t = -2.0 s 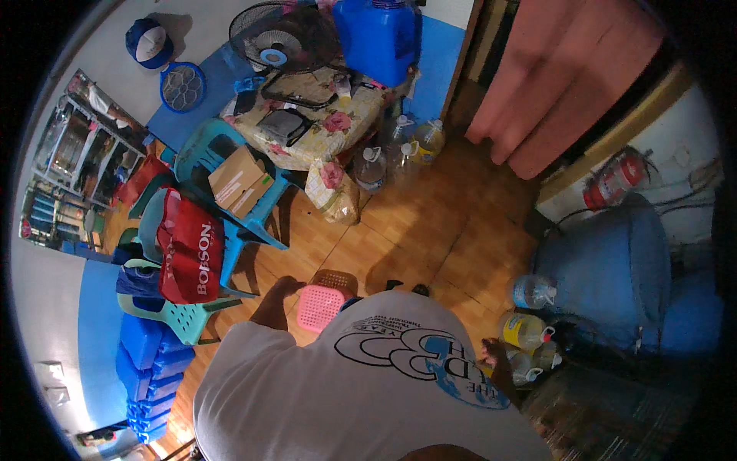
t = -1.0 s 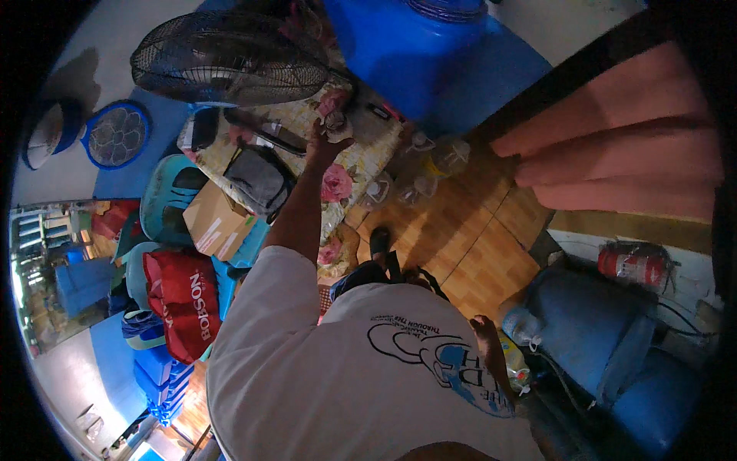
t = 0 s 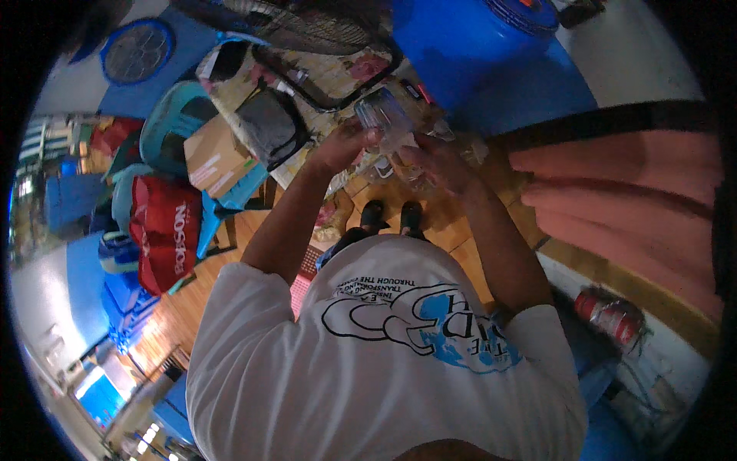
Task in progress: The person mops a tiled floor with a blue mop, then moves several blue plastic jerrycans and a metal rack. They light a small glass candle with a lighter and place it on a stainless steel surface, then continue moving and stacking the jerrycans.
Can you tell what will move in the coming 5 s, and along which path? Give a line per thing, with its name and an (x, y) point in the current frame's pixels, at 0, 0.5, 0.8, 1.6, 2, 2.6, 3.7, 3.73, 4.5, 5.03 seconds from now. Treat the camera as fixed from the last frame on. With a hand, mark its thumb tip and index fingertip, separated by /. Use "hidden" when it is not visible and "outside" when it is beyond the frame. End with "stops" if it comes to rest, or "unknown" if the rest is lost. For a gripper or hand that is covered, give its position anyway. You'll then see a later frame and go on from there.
small glass oil candle base: (400, 146) (403, 171) (394, 165) (380, 157) (372, 160) (349, 182) (406, 200) (410, 203) (550, 193) (575, 189)
ribbed clear glass candle shade: (381, 115) (371, 142) (355, 147) (303, 169) (298, 164) stops
pink lighter: (424, 93) (424, 93) (424, 93) (424, 93) (424, 93) (415, 92) (461, 179) (466, 182) (593, 205) (601, 201)
left hand: (370, 134)/(380, 119) (350, 138)/(375, 110) (330, 135)/(356, 117) (321, 176)/(297, 157) (353, 187)/(331, 149) (364, 196)/(350, 175) (415, 216)/(404, 189) (420, 219)/(409, 191) (548, 210)/(547, 175) (570, 208)/(569, 175)
right hand: (404, 149)/(392, 141) (399, 183)/(386, 174) (382, 196)/(376, 159) (373, 177)/(375, 144) (367, 180)/(373, 150) (411, 114)/(409, 98) (448, 180)/(445, 165) (454, 184)/(451, 170) (575, 207)/(575, 197) (584, 202)/(584, 194)

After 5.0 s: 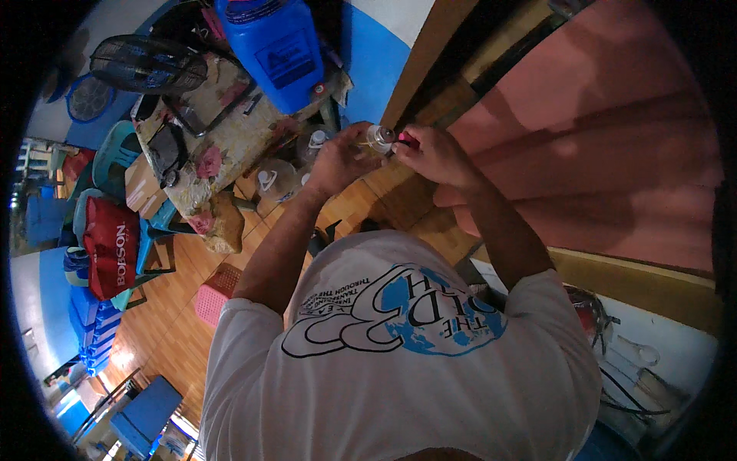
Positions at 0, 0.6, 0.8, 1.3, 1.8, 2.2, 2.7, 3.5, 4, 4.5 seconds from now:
small glass oil candle base: (377, 139) (357, 137) (358, 135) (365, 136) (367, 135) (368, 136) (366, 137) (374, 149) (372, 146) (366, 144)
pink lighter: (407, 138) (392, 140) (391, 136) (394, 132) (392, 132) (396, 136) (407, 147) (405, 151) (403, 152) (406, 146)
left hand: (381, 164)/(372, 128) (362, 159)/(356, 127) (362, 158)/(356, 125) (372, 156)/(357, 125) (375, 157)/(365, 124) (370, 158)/(363, 125) (369, 158)/(361, 129) (377, 169)/(370, 135) (374, 168)/(367, 134) (370, 167)/(363, 134)
right hand: (394, 150)/(403, 145) (390, 145)/(386, 149) (394, 141)/(390, 146) (386, 142)/(396, 142) (385, 143)/(390, 135) (384, 148)/(387, 139) (402, 156)/(399, 154) (396, 160)/(405, 157) (391, 161)/(402, 155) (404, 157)/(403, 145)

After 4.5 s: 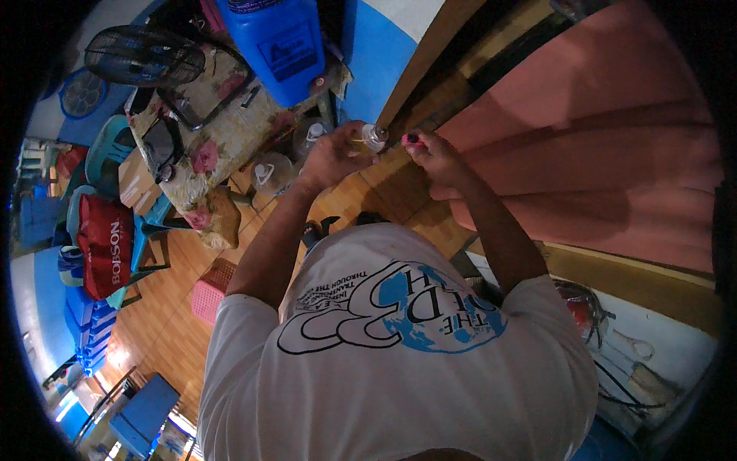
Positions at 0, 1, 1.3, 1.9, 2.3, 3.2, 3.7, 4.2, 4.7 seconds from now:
small glass oil candle base: (370, 138) (398, 145) (395, 142) (324, 135) (232, 151) (209, 142) (239, 115) (342, 119) (369, 119)
pink lighter: (411, 141) (429, 145) (424, 144) (350, 127) (260, 123) (229, 113) stops
black lighter: (250, 96) (250, 96) (250, 96) (250, 96) (250, 96) (244, 96) (272, 87) (380, 119) (398, 121)
left hand: (374, 162)/(366, 128) (404, 167)/(391, 134) (398, 164)/(387, 131) (326, 156)/(317, 125) (237, 162)/(227, 148) (215, 151)/(207, 138) (247, 131)/(240, 109) (348, 138)/(337, 109) (372, 139)/(364, 106)
right hand: (407, 152)/(406, 139) (422, 152)/(423, 149) (416, 153)/(421, 149) (343, 134)/(354, 131) (249, 128)/(260, 125) (240, 102)/(239, 99) (259, 95)/(265, 85) (368, 125)/(380, 120) (390, 127)/(400, 125)

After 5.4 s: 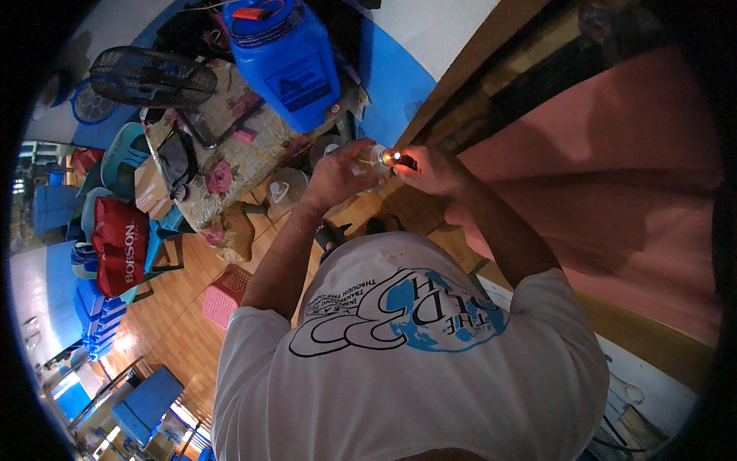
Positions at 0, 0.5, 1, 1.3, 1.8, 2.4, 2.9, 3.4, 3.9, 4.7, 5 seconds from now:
small glass oil candle base: (375, 160) (373, 158) (358, 146) (347, 137) (314, 131) (294, 126) (284, 129) (293, 126) (293, 123) (323, 130) (324, 134)
ribbed clear glass candle shade: (181, 192) (181, 192) (181, 192) (181, 192) (181, 192) (181, 192) (181, 192) (190, 180) (213, 103) (289, 103) (288, 106)
black lighter: (405, 161) (405, 160) (401, 150) (390, 138) (293, 147) (269, 108) stops
left hand: (381, 180)/(372, 143) (376, 180)/(368, 142) (364, 172)/(355, 135) (353, 163)/(347, 125) (321, 158)/(314, 118) (293, 146)/(285, 112) (218, 169)/(198, 154) (203, 184)/(192, 169) (217, 114)/(209, 75) (303, 135)/(277, 51) (306, 140)/(276, 51)
right hand: (397, 169)/(404, 161) (393, 169)/(402, 162) (386, 156)/(394, 156) (374, 148)/(381, 140) (310, 169)/(307, 156) (290, 156)/(292, 120) (274, 151)/(279, 119) (282, 152)/(289, 117) (284, 148)/(288, 110) (310, 150)/(317, 108) (312, 150)/(317, 108)

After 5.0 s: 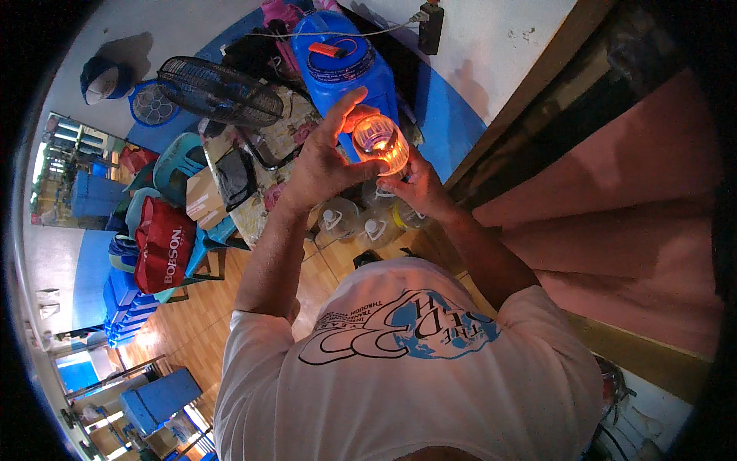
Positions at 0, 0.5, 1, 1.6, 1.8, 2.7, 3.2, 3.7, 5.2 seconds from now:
small glass oil candle base: (391, 168) (382, 168) (370, 173) (338, 185) (313, 210) (211, 390) (175, 403) (142, 393) (94, 361)
ribbed clear glass candle shade: (379, 142) (364, 157) (344, 162) (297, 197) (273, 236) (197, 405) (162, 411) (131, 398) (88, 363)
left hand: (382, 172)/(361, 91) (391, 192)/(374, 126) (373, 191)/(360, 136) (336, 215)/(317, 155) (318, 240)/(287, 185) (190, 436)/(169, 409) (235, 438)/(238, 434) (297, 435)/(309, 436) (80, 369)/(81, 364)
right hand: (380, 181)/(386, 145) (379, 189)/(380, 146) (370, 200)/(368, 157) (344, 215)/(331, 176) (323, 240)/(302, 200) (225, 405)/(205, 386) (183, 413)/(168, 401) (146, 401)/(140, 392) (96, 366)/(93, 361)

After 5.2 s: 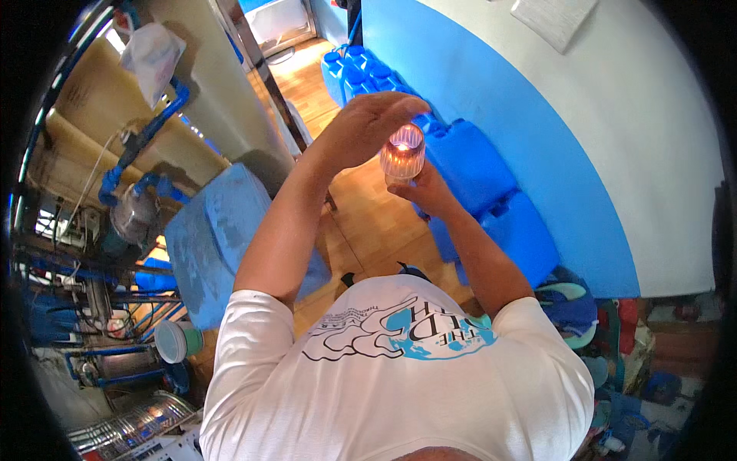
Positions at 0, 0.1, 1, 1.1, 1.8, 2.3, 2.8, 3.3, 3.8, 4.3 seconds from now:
small glass oil candle base: (402, 175) (398, 146) (356, 27) (355, 26) (297, 11) (255, 7) (226, 15) (197, 26) (170, 49) (140, 79)
ribbed clear glass candle shade: (403, 151) (398, 127) (352, 24) (351, 23) (297, 4) (254, 5) (224, 15) (195, 27) (167, 51) (138, 81)
left hand: (401, 113)/(414, 119) (421, 76)/(426, 93) outside/(363, 0) outside outside outside (218, 1)/(223, 4) (189, 15)/(194, 16) (159, 40)/(164, 41) (130, 72)/(134, 71)
right hand: (390, 192)/(394, 154) (386, 157)/(388, 124) (347, 35)/(346, 28) (345, 31)/(343, 25) (295, 12)/(293, 8) (255, 9)/(251, 6) (227, 17)/(221, 15) (198, 26)/(191, 28) (172, 50)/(163, 52) (142, 79)/(134, 83)

